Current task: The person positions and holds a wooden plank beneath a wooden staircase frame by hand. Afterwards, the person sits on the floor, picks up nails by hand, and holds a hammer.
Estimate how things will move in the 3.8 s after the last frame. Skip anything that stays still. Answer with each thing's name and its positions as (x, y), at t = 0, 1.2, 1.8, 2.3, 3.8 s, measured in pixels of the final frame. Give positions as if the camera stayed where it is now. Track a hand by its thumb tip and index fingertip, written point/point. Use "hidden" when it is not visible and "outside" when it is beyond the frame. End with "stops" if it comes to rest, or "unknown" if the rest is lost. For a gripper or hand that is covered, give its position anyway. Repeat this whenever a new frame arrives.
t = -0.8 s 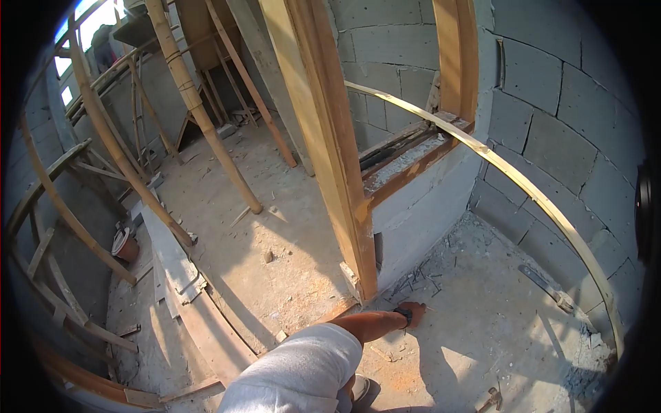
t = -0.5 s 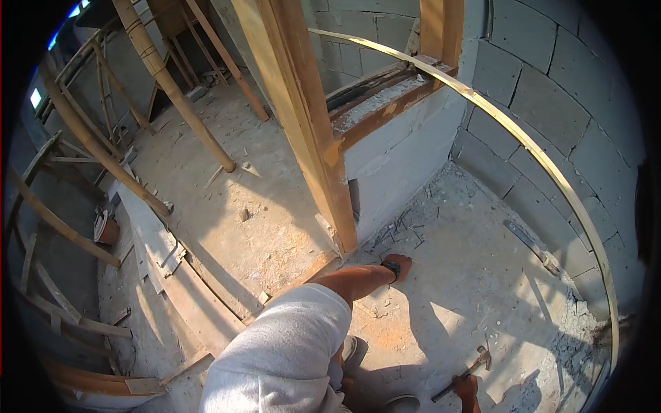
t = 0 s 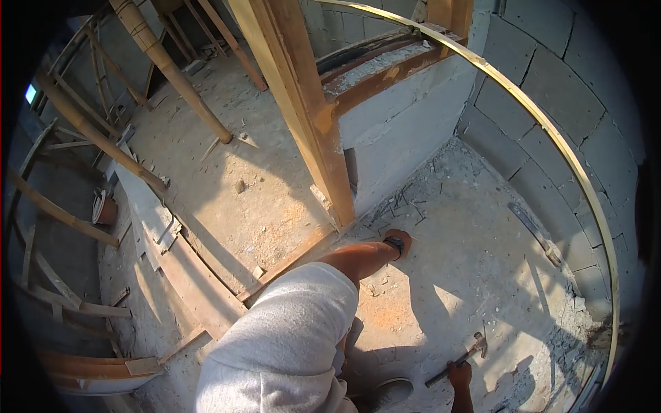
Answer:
claw hammer: (459, 361) (459, 361) (489, 373) hidden (82, 25)
left hand: (402, 244)/(401, 243) (418, 248)/(416, 253) (463, 343)/(449, 361) unknown
right hand: (450, 364)/(455, 369) (450, 365)/(454, 368) (478, 376)/(478, 377) unknown

